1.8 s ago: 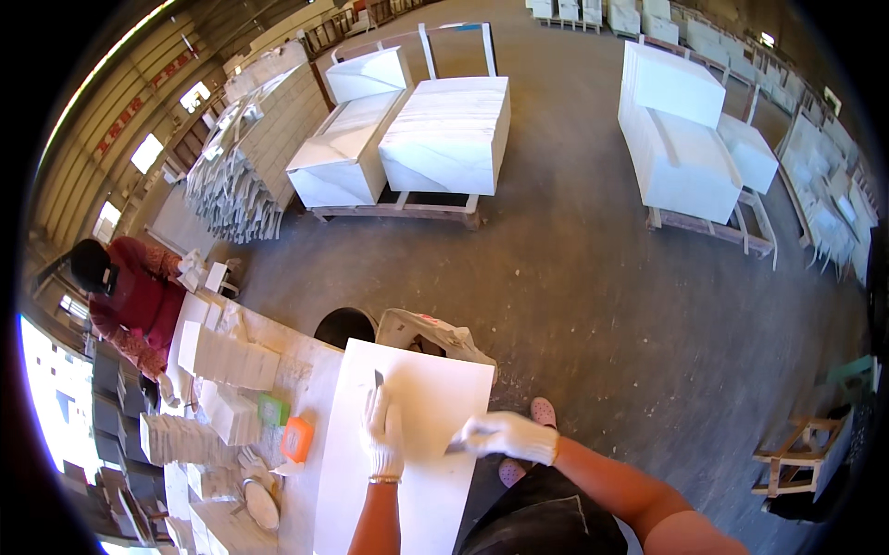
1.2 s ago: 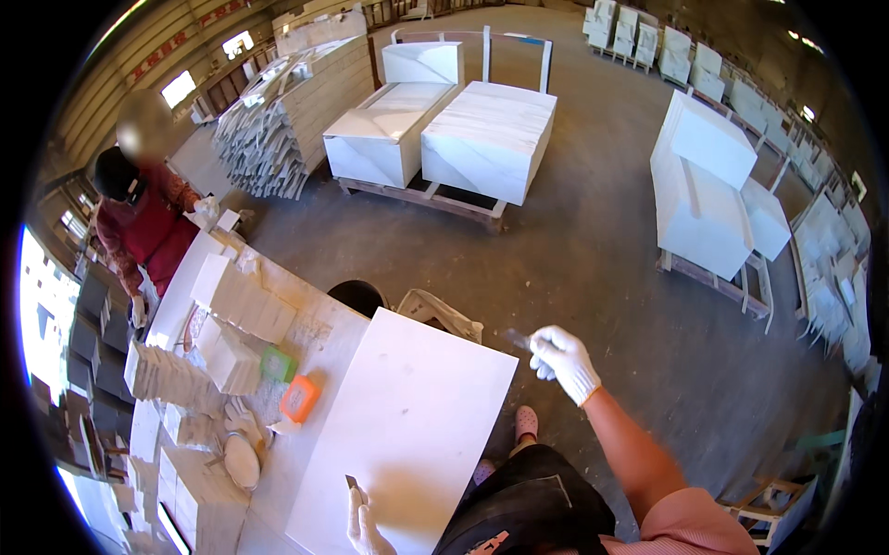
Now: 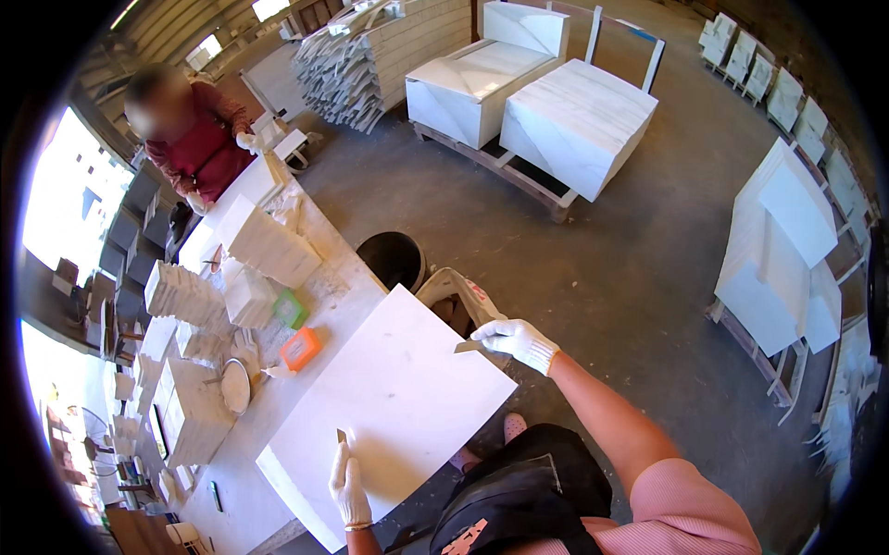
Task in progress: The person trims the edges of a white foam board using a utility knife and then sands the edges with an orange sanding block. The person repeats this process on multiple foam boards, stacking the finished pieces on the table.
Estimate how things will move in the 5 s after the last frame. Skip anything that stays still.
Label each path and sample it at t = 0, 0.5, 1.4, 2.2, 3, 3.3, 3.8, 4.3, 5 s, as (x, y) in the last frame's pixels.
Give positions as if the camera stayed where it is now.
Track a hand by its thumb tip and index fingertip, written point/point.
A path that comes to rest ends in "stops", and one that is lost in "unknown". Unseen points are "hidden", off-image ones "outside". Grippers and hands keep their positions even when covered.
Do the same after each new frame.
orange sanding block: (300, 348) (300, 348) (300, 348) (300, 348) (300, 348) (300, 348) (300, 348) (300, 348) (325, 344)
long flat metal blade: (342, 437) (343, 438) (342, 441) (354, 435) (249, 448) (246, 467) (256, 486) (256, 471) (268, 476)
small metal scraper blade: (468, 345) (498, 379) (521, 359) (371, 422) (248, 397) stops
left hand: (351, 460)/(342, 444) (355, 464)/(346, 450) (355, 464)/(347, 449) (375, 444)/(397, 433) (253, 464)/(255, 451) (248, 477)/(244, 465) (259, 495)/(259, 486) (253, 483)/(264, 479) (270, 493)/(252, 488)
right hand: (488, 345)/(479, 339) (510, 371)/(501, 369) (542, 369)/(533, 360) (388, 452)/(368, 417) (261, 392)/(261, 387) (247, 405)/(253, 384) (310, 347)/(307, 337) (252, 392)/(244, 383) (331, 357)/(312, 330)

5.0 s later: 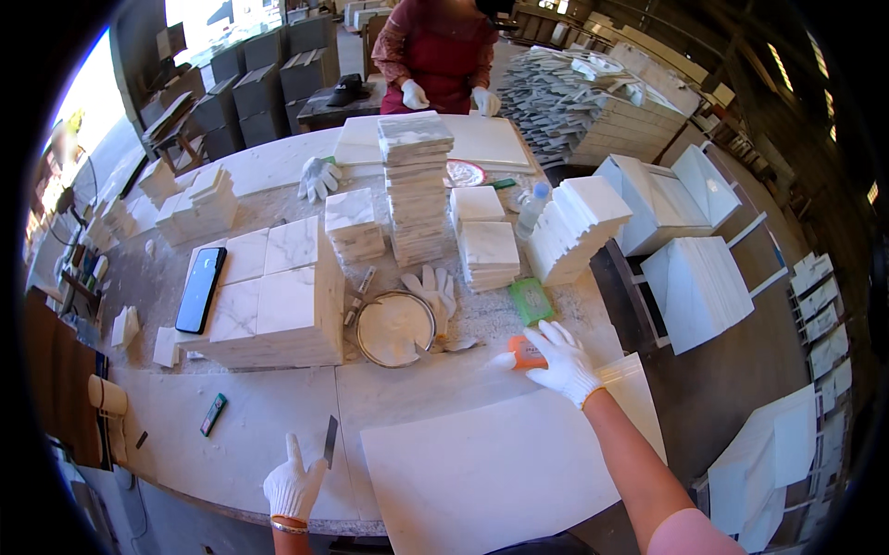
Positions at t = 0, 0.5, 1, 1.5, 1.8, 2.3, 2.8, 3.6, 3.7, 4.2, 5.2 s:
orange sanding block: (526, 352) (619, 386) (655, 488) (643, 486) (650, 480) (644, 485) (655, 482) (653, 483) (648, 486) (653, 477) (654, 468)
long flat metal blade: (331, 440) (312, 428) stops
left hand: (320, 463)/(285, 437) (443, 470)/(438, 447) (593, 427)/(604, 397) (602, 426)/(613, 394) unknown
right hand: (532, 370)/(531, 333) (622, 386)/(633, 361) (669, 483)/(666, 476) (656, 476)/(662, 479) (659, 474)/(666, 478) (655, 475)/(669, 477) (665, 475)/(666, 477) (665, 476)/(661, 475) (661, 476)/(664, 476) (662, 472)/(665, 473) (663, 466)/(660, 465)

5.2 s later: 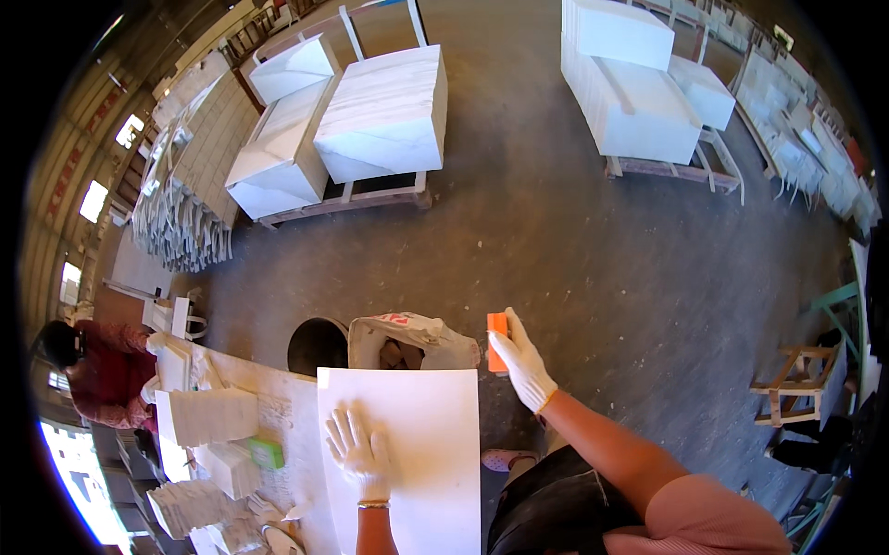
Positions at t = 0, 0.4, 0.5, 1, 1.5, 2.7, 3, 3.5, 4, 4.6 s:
large white rectangular slab: (404, 472) (404, 472) (404, 472) (404, 472) (404, 472) (407, 487) (411, 480) (410, 466) (404, 450) (351, 469)
orange sanding block: (497, 341) (554, 360) (561, 348) (446, 494) outside outside stops
left hand: (379, 432)/(347, 411) (542, 417)/(532, 389) (560, 440)/(558, 418) (445, 517)/(452, 496) outside/(398, 548) outside (375, 552)/(351, 548) (401, 544)/(374, 542) (362, 511)/(339, 506) (313, 550)/(334, 551)
right hand: (494, 338)/(506, 316) (552, 350)/(554, 335) (561, 339)/(563, 324) (461, 503)/(436, 464) (443, 547)/(403, 532) (495, 494)/(510, 496) (474, 514)/(479, 514) (488, 486)/(492, 487) (494, 493)/(481, 488) (472, 466)/(461, 457)

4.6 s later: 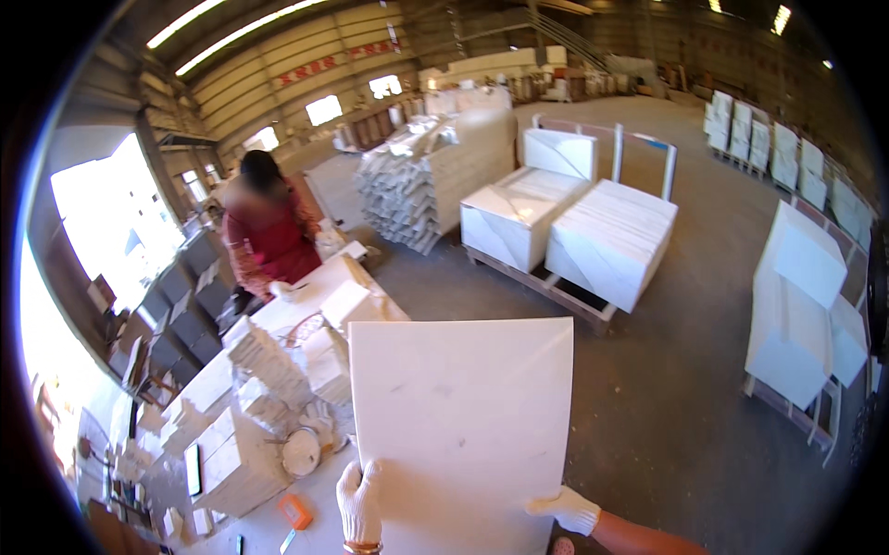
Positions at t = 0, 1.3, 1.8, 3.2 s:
large white rectangular slab: (461, 444) (433, 509) (413, 529) (377, 505)
left hand: (374, 465)/(382, 480) outside (311, 534)/(313, 533) (312, 495)/(323, 507)
right hand: (526, 510)/(520, 501) (455, 478)/(461, 460) (423, 499)/(432, 480) (326, 437)/(323, 428)

